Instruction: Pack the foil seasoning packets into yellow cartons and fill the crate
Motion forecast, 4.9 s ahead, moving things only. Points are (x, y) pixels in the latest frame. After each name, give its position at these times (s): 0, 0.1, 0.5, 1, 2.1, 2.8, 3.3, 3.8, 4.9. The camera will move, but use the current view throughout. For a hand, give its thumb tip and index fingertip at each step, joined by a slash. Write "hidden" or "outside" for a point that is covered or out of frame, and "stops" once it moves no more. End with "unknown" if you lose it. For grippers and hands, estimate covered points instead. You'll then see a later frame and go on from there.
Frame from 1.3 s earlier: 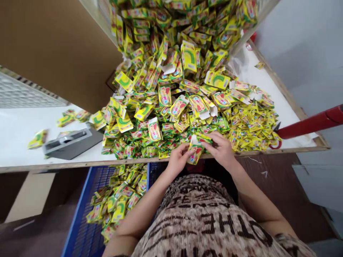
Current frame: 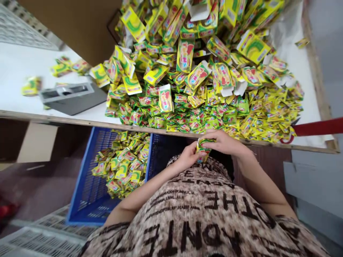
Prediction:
yellow carton: (203, 152) (201, 150) (200, 152) (201, 153) (151, 149) hidden hidden hidden hidden
yellow carton: (166, 99) (166, 99) (166, 99) (166, 99) (166, 99) (166, 99) (164, 97) (204, 120) (198, 149)
bunch of foil seasoning packets: hidden hidden hidden hidden (246, 130) (213, 130) (209, 129) (219, 115) (202, 133)
left hand: (207, 154)/(206, 145) (206, 152)/(206, 144) (205, 152)/(204, 145) (202, 146)/(204, 142) (149, 145)/(143, 144) (155, 96)/(155, 92) (166, 96)/(160, 94) (204, 124)/(202, 121) (204, 151)/(206, 141)
right hand: (203, 143)/(199, 143) (201, 141)/(199, 139) (203, 146)/(200, 147) (205, 146)/(204, 145) (243, 128)/(247, 123) (210, 130)/(216, 130) (206, 129)/(212, 128) (219, 118)/(219, 111) (203, 137)/(202, 133)

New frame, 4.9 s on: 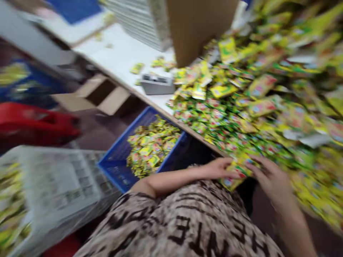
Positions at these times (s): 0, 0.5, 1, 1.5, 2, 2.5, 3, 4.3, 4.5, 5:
yellow carton: (235, 174) (235, 175) (231, 177) (229, 176) (228, 180) (190, 150) hidden hidden hidden hidden
yellow carton: (261, 86) (261, 86) (261, 86) (261, 86) (261, 86) (261, 86) (261, 86) (271, 113) (270, 116) (256, 153)
bunch of foil seasoning packets: hidden hidden hidden hidden hidden hidden hidden (254, 161) (264, 163) (265, 153)
left hand: (245, 181)/(246, 171) (243, 186)/(239, 178) (237, 171)/(235, 169) (235, 166)/(233, 164) (231, 172)/(231, 171) (190, 143)/(188, 141) unknown
right hand: (247, 166)/(247, 161) (238, 181)/(236, 181) (238, 172)/(236, 168) (238, 169)/(235, 165) (236, 176)/(233, 172) (255, 161)/(250, 149) (257, 132)/(248, 127) (249, 158)/(250, 158) (261, 160)/(260, 160) (262, 151)/(260, 153)

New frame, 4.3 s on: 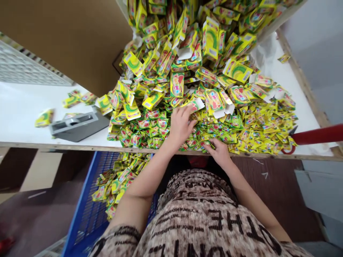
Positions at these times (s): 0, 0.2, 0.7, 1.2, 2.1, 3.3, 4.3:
yellow carton: (192, 106) (195, 106) (200, 141) (203, 148) (200, 171) (201, 174) hidden
bunch of foil seasoning packets: (210, 145) (214, 144) (208, 137) (209, 143) hidden hidden hidden
left hand: (198, 122)/(195, 110) (198, 113)/(193, 96) (203, 148)/(198, 135) (204, 154)/(200, 143) (199, 163)/(204, 162) (200, 168)/(198, 166) (141, 160)/(134, 154)
right hand: (204, 146)/(206, 144) (211, 144)/(212, 142) (204, 138)/(205, 139) (207, 151)/(202, 145) (207, 158)/(205, 157) (203, 166)/(202, 166) (250, 139)/(249, 136)

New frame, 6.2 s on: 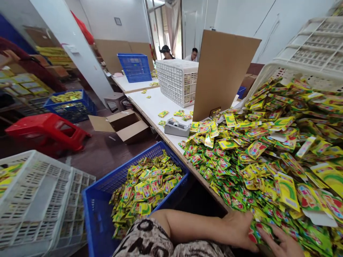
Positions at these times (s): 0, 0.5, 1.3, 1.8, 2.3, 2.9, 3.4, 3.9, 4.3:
yellow carton: (256, 232) (237, 242) (230, 237) (231, 238) (230, 240) (227, 237) (196, 196) hidden hidden
bunch of foil seasoning packets: (265, 230) (250, 232) hidden hidden hidden hidden hidden hidden hidden
bunch of foil seasoning packets: hidden hidden hidden hidden hidden hidden hidden (301, 253) (272, 235)
left hand: (255, 252)/(254, 222) (252, 250)/(244, 235) (241, 232)/(243, 232) (238, 221)/(236, 219) (238, 228)/(235, 225) (233, 233)/(231, 224) (199, 190)/(195, 186) (236, 210)/(238, 209) (251, 222)/(251, 220)
right hand: (262, 230)/(258, 227) (250, 237)/(247, 222) (242, 238)/(244, 238) (247, 227)/(241, 226) (242, 231)/(238, 227) (239, 232)/(237, 233) (274, 241)/(270, 235) (301, 249)/(297, 240) (279, 240)/(278, 238)

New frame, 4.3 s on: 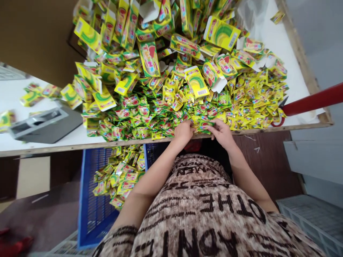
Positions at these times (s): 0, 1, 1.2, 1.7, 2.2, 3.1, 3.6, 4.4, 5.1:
yellow carton: (196, 81) (196, 81) (197, 83) (184, 130) (190, 133) (189, 157) (188, 157) (154, 156) hidden
bunch of foil seasoning packets: (205, 126) (205, 123) (211, 128) (219, 120) (196, 129) hidden hidden hidden hidden
left hand: (194, 130)/(193, 129) (194, 119)/(195, 116) (197, 83)/(187, 76) (191, 124)/(192, 119) (196, 136)/(189, 126) (184, 148)/(190, 147) (185, 146)/(187, 144) (149, 152)/(147, 149) (195, 128)/(195, 129)
right hand: (207, 127)/(208, 125) (202, 127)/(204, 127) (206, 128)/(208, 127) (217, 120)/(217, 121) (194, 132)/(198, 136) (192, 147)/(193, 146) (189, 146)/(187, 146) (206, 123)/(197, 118) (204, 124)/(207, 123)

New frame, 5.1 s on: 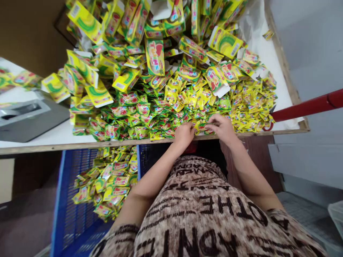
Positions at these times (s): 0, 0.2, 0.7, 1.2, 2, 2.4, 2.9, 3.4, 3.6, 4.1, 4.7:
yellow carton: (217, 81) (217, 81) (217, 81) (225, 74) (192, 155) (187, 157) (186, 158) (186, 158) (187, 159) (166, 155) hidden
bunch of foil seasoning packets: (202, 128) (197, 128) (199, 123) (221, 132) (199, 145) hidden hidden hidden hidden hidden hidden
left hand: (195, 129)/(195, 130) (196, 129)/(192, 129) (203, 130)/(198, 124) (224, 80)/(230, 78) (200, 155)/(195, 149) (194, 160)/(192, 151) (186, 153)/(189, 148) (184, 147)/(184, 144) (185, 149)/(184, 148) (162, 152)/(158, 148) (145, 147)/(143, 144)
right hand: (206, 125)/(208, 125) (199, 128)/(201, 127) (197, 127)/(198, 121) (220, 133)/(219, 130) (197, 152)/(193, 150) (188, 154)/(188, 157) (188, 154)/(191, 150) (187, 147)/(186, 147) (187, 149)/(187, 149) (211, 130)/(208, 128) (218, 124)/(214, 120)

